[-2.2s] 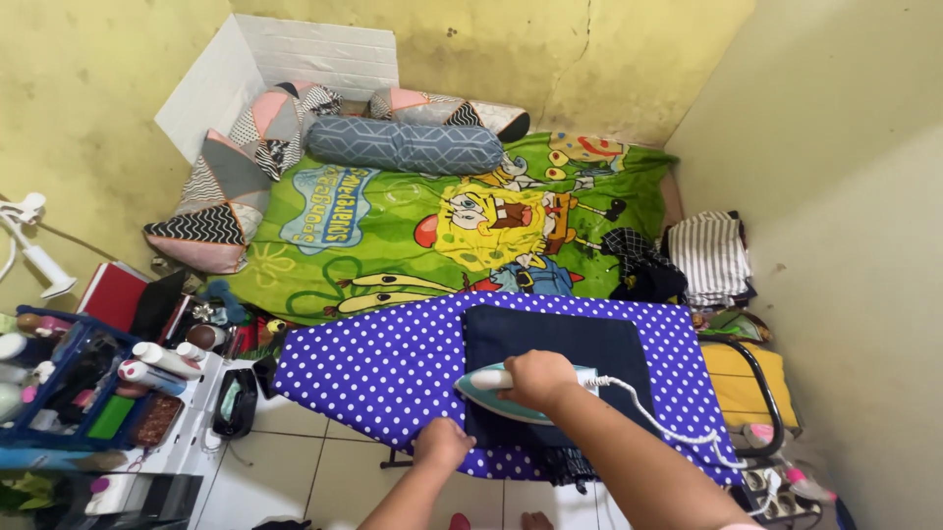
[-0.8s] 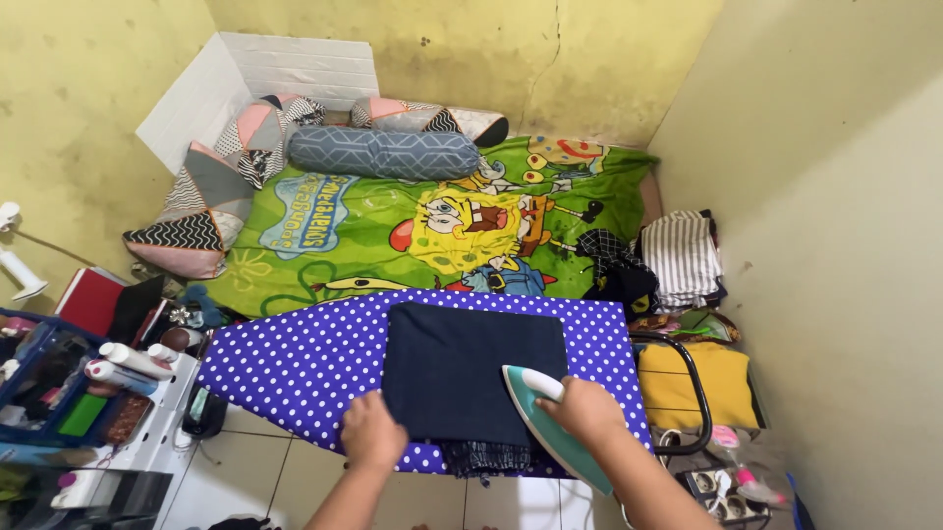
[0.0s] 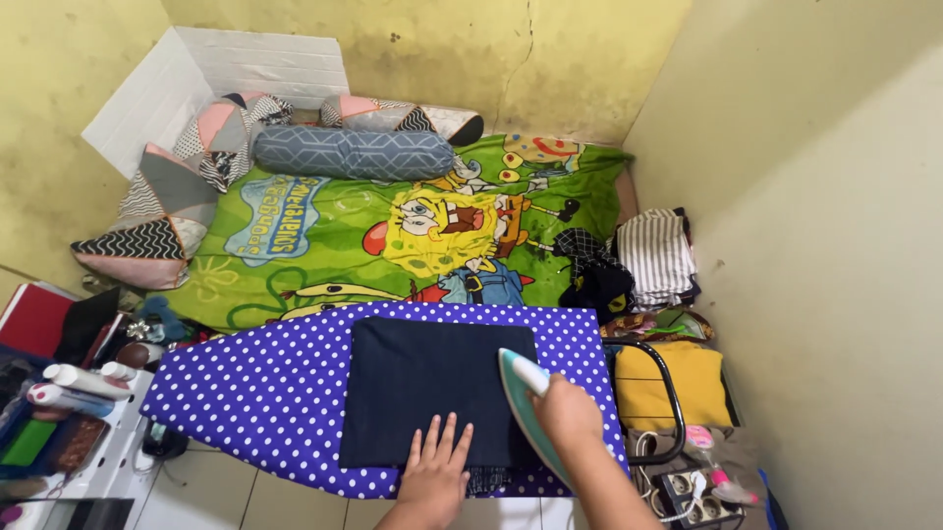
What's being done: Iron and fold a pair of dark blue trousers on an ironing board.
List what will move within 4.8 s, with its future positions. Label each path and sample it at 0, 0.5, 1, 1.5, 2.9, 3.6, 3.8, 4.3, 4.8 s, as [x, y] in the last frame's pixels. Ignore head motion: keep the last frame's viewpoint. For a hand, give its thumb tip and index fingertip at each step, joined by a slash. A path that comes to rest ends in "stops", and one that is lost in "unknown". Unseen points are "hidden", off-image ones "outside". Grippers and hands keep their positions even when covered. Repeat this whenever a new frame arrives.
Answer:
teal and white iron: [539, 412] [530, 371] [473, 366] [462, 345] [601, 366] [601, 366] [601, 366] [586, 365] [609, 335]
dark blue trousers: [439, 395] [439, 395] [439, 395] [439, 395] [449, 394] [451, 316] [445, 388] [439, 381] [439, 381]
left hand: [467, 474]/[469, 424] [465, 470]/[467, 420] [469, 486]/[465, 432] [466, 490]/[463, 433] [389, 329]/[391, 316] [355, 371]/[366, 361] [364, 453]/[372, 441] [359, 454]/[378, 430] [353, 458]/[367, 435]
right hand: [528, 392]/[549, 389] [517, 344]/[537, 340] [446, 364]/[459, 347] [426, 327]/[444, 316] [517, 346]/[514, 326] [540, 384]/[531, 370] [517, 469]/[509, 448] [577, 362]/[600, 328] [608, 336]/[621, 311]

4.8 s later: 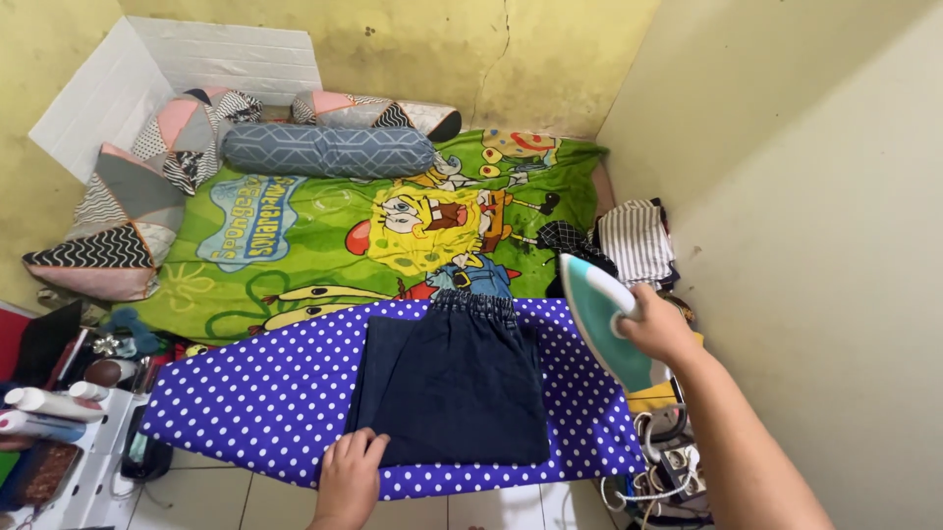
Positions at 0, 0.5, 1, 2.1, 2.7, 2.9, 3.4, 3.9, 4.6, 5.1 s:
teal and white iron: [610, 322] [480, 414] [472, 406] [491, 366] [457, 364] [453, 365] [503, 418] [546, 383] [495, 383] [478, 388]
left hand: [372, 461]/[385, 436] [363, 439]/[340, 435] [369, 441]/[351, 427] [390, 430]/[374, 425] [385, 420]/[373, 425] stops
right hand: [620, 322]/[629, 297] [463, 423]/[473, 402] [448, 414]/[460, 396] [463, 358]/[481, 346] [429, 356]/[444, 341] [427, 352]/[445, 340] [484, 407]/[503, 397] [533, 357]/[554, 358] [470, 371]/[488, 361] [450, 377]/[466, 364]

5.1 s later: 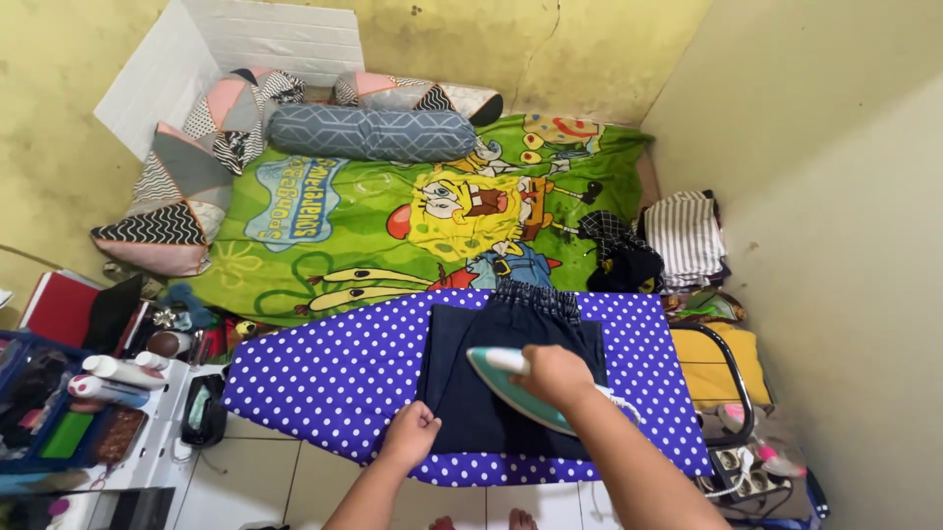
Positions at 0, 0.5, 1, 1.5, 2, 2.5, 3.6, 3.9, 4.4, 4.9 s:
teal and white iron: [530, 386] [514, 367] [520, 415] [517, 415] [520, 417] [515, 422] [522, 357] [558, 372] [610, 407] [601, 402]
left hand: [439, 420]/[429, 422] [439, 421]/[429, 422] [437, 420]/[428, 422] [440, 439]/[428, 428] [431, 438]/[422, 432] [425, 435]/[422, 433] [425, 435]/[421, 434] [428, 435]/[424, 433] [488, 398]/[484, 355] [533, 422]/[507, 354]
right hand: [514, 378]/[529, 364] [498, 360]/[513, 347] [506, 421]/[514, 402] [500, 415]/[511, 394] [503, 415]/[515, 397] [500, 447]/[507, 422] [502, 345]/[517, 334] [540, 357]/[556, 347] [600, 390]/[619, 386] [596, 374]/[619, 376]

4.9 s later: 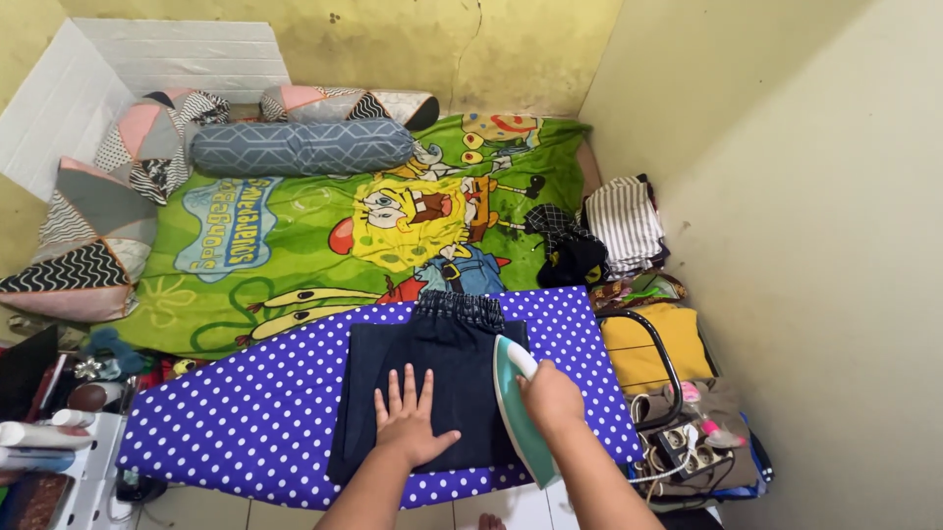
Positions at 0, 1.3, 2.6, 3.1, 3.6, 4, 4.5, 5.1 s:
teal and white iron: [526, 406] [535, 387] [499, 412] [426, 370] [451, 426] [444, 403] [405, 368] [428, 428]
left hand: [457, 437]/[427, 369] [455, 434]/[424, 369] [413, 433]/[372, 391] [386, 441]/[355, 404] [380, 442]/[351, 405] [379, 444]/[349, 404] [376, 444]/[347, 403] [354, 435]/[321, 401]
right hand: [519, 378]/[543, 377] [531, 355]/[546, 351] [487, 401]/[502, 389] [408, 354]/[422, 342] [439, 413]/[450, 399] [432, 391]/[444, 377] [388, 352]/[402, 340] [416, 423]/[425, 406]

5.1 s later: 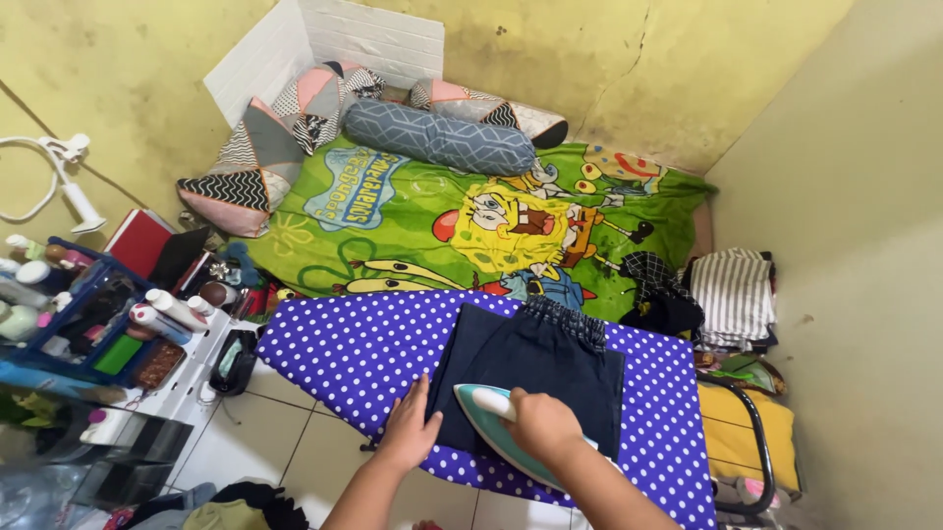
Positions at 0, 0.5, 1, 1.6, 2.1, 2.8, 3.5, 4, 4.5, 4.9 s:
teal and white iron: [514, 430] [476, 388] [493, 421] [586, 438] [634, 454] [746, 464] [737, 454] [757, 457] stops
left hand: [438, 410]/[418, 370] [421, 418]/[414, 398] [409, 406]/[415, 390] [476, 443]/[484, 399] [476, 447]/[484, 401] [628, 473]/[638, 423] [671, 483]/[667, 434] [525, 395]/[509, 363] [464, 371]/[430, 353] [477, 368]/[463, 340]
right hand: [505, 420]/[516, 407] [465, 367]/[478, 358] [483, 415]/[493, 400] [586, 422]/[601, 419] [634, 429]/[649, 427] [749, 444]/[758, 441] [728, 430]/[742, 431] [690, 403]/[701, 387] [593, 401]/[601, 416] [607, 393]/[592, 398]

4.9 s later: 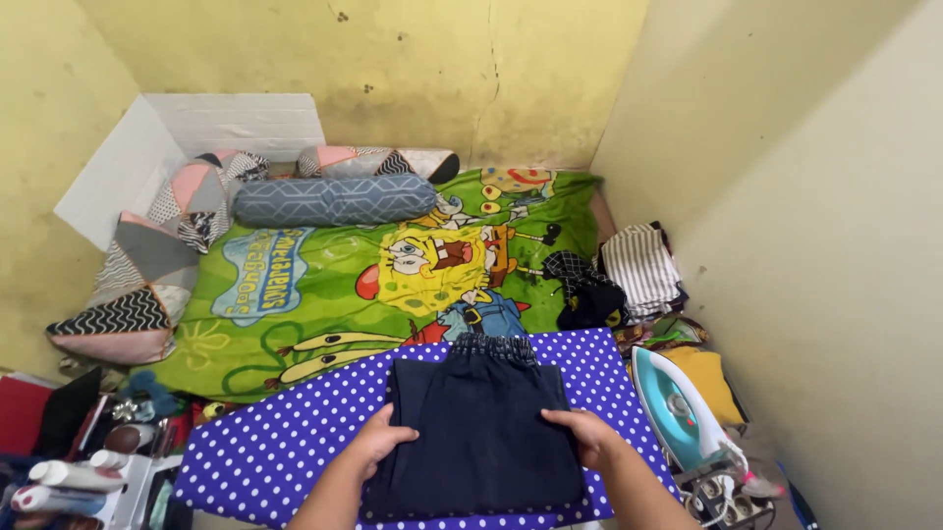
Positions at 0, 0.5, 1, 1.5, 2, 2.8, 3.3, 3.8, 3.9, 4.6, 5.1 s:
dark blue trousers: [474, 431] [487, 365] [508, 353] [489, 357] [475, 412] [476, 428] [675, 378] [875, 386] [871, 387] [773, 410] [762, 411]
left hand: [415, 432]/[396, 406] [393, 353]/[404, 329] [376, 356]/[397, 305] [367, 354]/[384, 295] [398, 411]/[408, 386] [409, 427]/[404, 403] [577, 332]/[588, 301] [789, 311]/[801, 291] [795, 316]/[806, 301] [733, 360]/[730, 349] [717, 361]/[723, 353]
right hand: [543, 414]/[534, 422] [578, 336]/[565, 320] [638, 329]/[616, 273] [616, 317]/[596, 282] [558, 389]/[550, 364] [538, 421]/[537, 405] [776, 416]/[767, 385] outside outside [806, 464]/[808, 461] [789, 465]/[791, 465]

